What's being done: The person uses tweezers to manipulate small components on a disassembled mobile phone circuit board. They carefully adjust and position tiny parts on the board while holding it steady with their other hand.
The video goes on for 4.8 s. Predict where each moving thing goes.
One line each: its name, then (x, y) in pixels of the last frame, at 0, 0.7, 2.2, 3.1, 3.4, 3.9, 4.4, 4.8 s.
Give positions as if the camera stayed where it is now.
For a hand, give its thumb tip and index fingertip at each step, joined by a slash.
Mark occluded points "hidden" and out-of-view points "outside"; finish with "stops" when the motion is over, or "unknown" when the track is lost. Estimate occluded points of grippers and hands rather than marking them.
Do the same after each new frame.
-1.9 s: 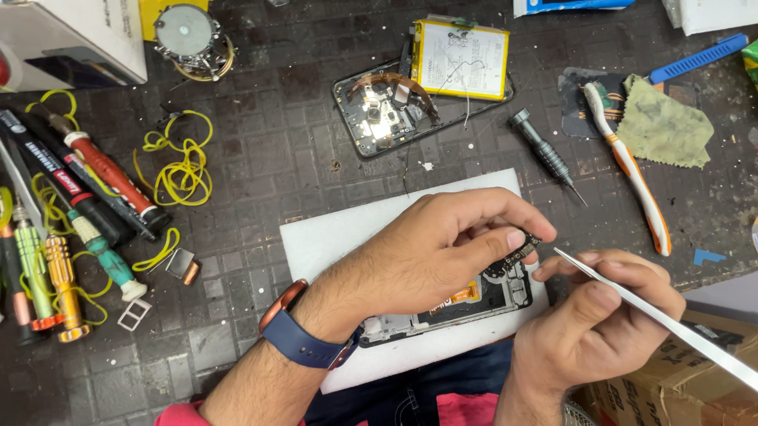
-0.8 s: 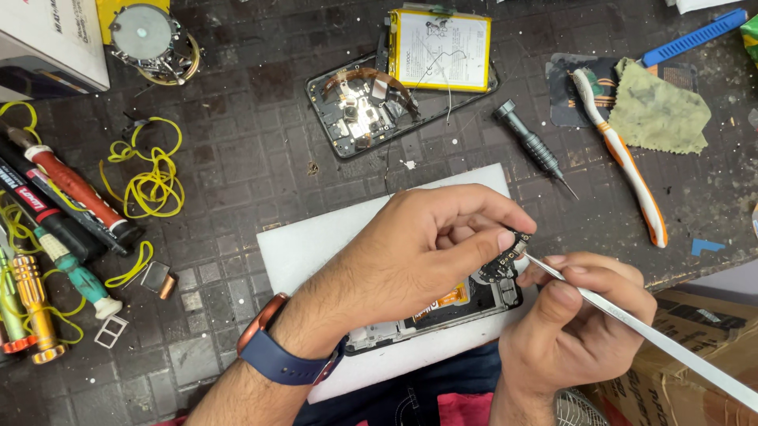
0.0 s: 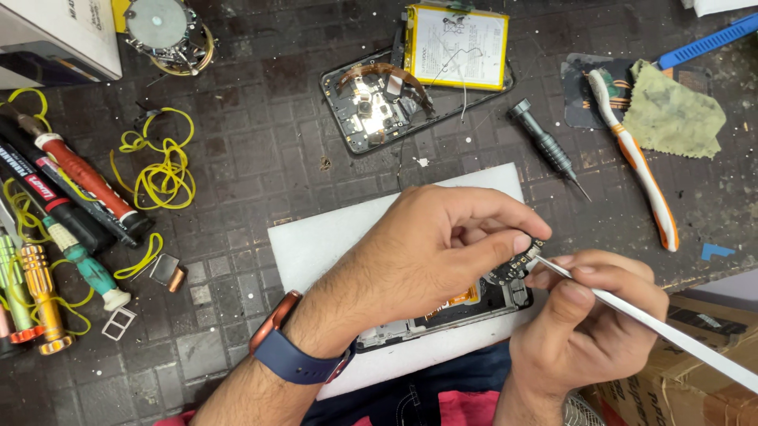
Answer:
silver metal tweezers: (656, 325) (634, 351) (596, 356) (664, 338) (657, 330) (670, 335) stops
small black circuit board: (516, 263) (519, 276) (540, 261) (527, 242) (524, 249) stops
left hand: (524, 243)/(542, 236) (519, 255)/(539, 248) (537, 306)/(554, 233) (526, 273)/(557, 217) (518, 277)/(555, 219) (519, 280)/(551, 226) (518, 279)/(548, 226) (517, 281)/(546, 229)
right hand: (576, 275)/(586, 276) (559, 285)/(586, 288) (562, 284)/(575, 292) (623, 316)/(612, 285) (603, 296)/(592, 276) (607, 296)/(595, 277) (611, 295)/(598, 278) (598, 290)/(591, 274)

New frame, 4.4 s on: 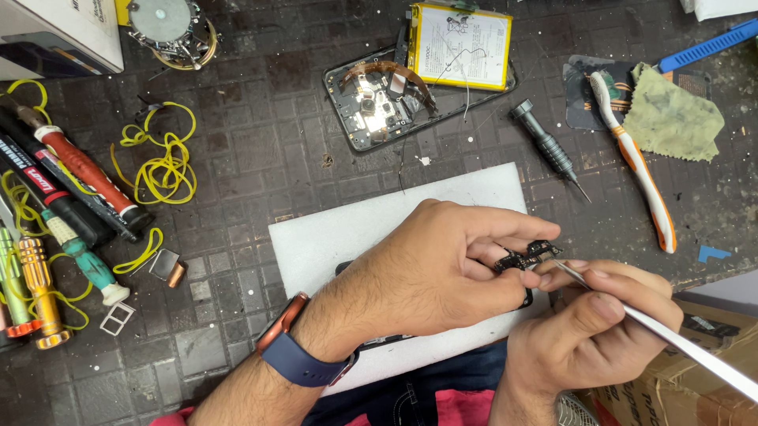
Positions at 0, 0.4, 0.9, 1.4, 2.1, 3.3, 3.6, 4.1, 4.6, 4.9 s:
silver metal tweezers: (669, 335) (666, 337) (651, 345) (658, 314) (658, 296) (656, 315) (655, 316) (653, 313) (653, 320) (651, 320)
small black circuit board: (526, 257) (526, 257) (519, 254) (513, 258) (518, 266) (510, 250) hidden hidden hidden hidden
left hand: (521, 283)/(550, 230) (520, 285)/(548, 233) (511, 281)/(534, 239) (501, 277)/(546, 239) (517, 283)/(554, 252) (516, 257)/(533, 239) (518, 263)/(533, 243) (519, 262)/(530, 244) (518, 255)/(529, 238) (520, 260)/(527, 246)
right hand: (613, 300)/(599, 282) (601, 295)/(592, 278) (578, 278)/(577, 267) (578, 276)/(566, 263) (606, 285)/(580, 278) (592, 284)/(595, 279) (587, 275)/(591, 275) (579, 273)/(586, 272) stops

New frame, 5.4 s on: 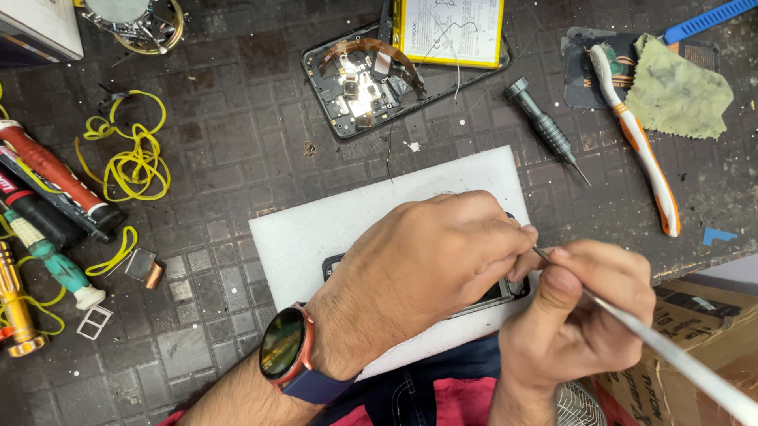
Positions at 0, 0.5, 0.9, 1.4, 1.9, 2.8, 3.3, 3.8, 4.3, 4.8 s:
silver metal tweezers: (646, 334) (659, 301) (664, 292) (636, 350) (683, 311) (666, 335) (667, 336) (664, 335) (659, 315) (665, 283)
small black circuit board: hidden hidden hidden (526, 249) (523, 237) (528, 247) (529, 248) (531, 248) (529, 233) (533, 237)
left hand: (521, 265)/(524, 245) (525, 268)/(528, 252) (526, 261)/(539, 240) (524, 260)/(519, 245) (529, 250)/(536, 213) (532, 264)/(524, 249) (532, 266)/(525, 251) (529, 267)/(527, 252) (510, 261)/(524, 244) (513, 262)/(521, 254)
right hand: (565, 259)/(578, 256) (560, 250)/(570, 251) (598, 270)/(578, 260) (621, 341)/(614, 285) (673, 316)/(634, 281) (636, 318)/(623, 290) (637, 320)/(624, 290) (630, 316)/(619, 290) (609, 292)/(578, 265) (620, 274)/(571, 264)

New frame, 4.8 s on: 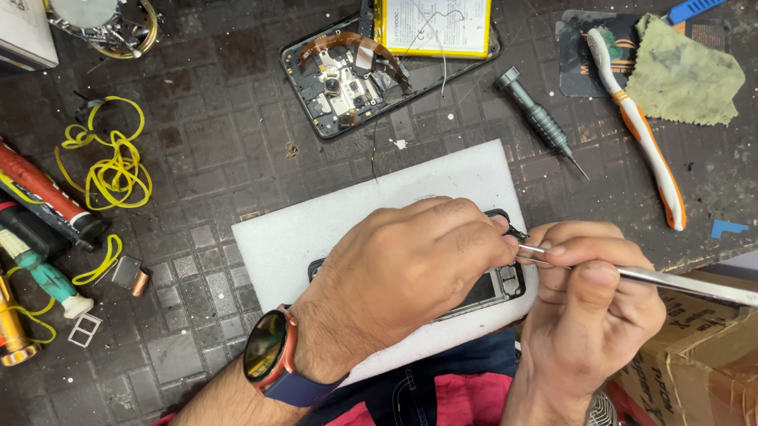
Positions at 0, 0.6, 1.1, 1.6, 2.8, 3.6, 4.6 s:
silver metal tweezers: (654, 278) (675, 280) (686, 310) (678, 303) (638, 307) (644, 316) (675, 312)
small black circuit board: (514, 234) (533, 251) (505, 253) (516, 249) (518, 253) (523, 257) (516, 252)
left hand: (494, 260)/(501, 252) (524, 274)/(501, 270) (519, 267)/(524, 240) (520, 263)/(526, 236) (527, 273)/(539, 237) (524, 273)/(534, 252) (513, 259)/(522, 242)
right hand: (607, 269)/(559, 260) (656, 284)/(597, 283) (693, 316)/(621, 290) (655, 307)/(607, 266) (550, 257)/(562, 255) (552, 266)/(568, 256) (645, 293)/(647, 285)

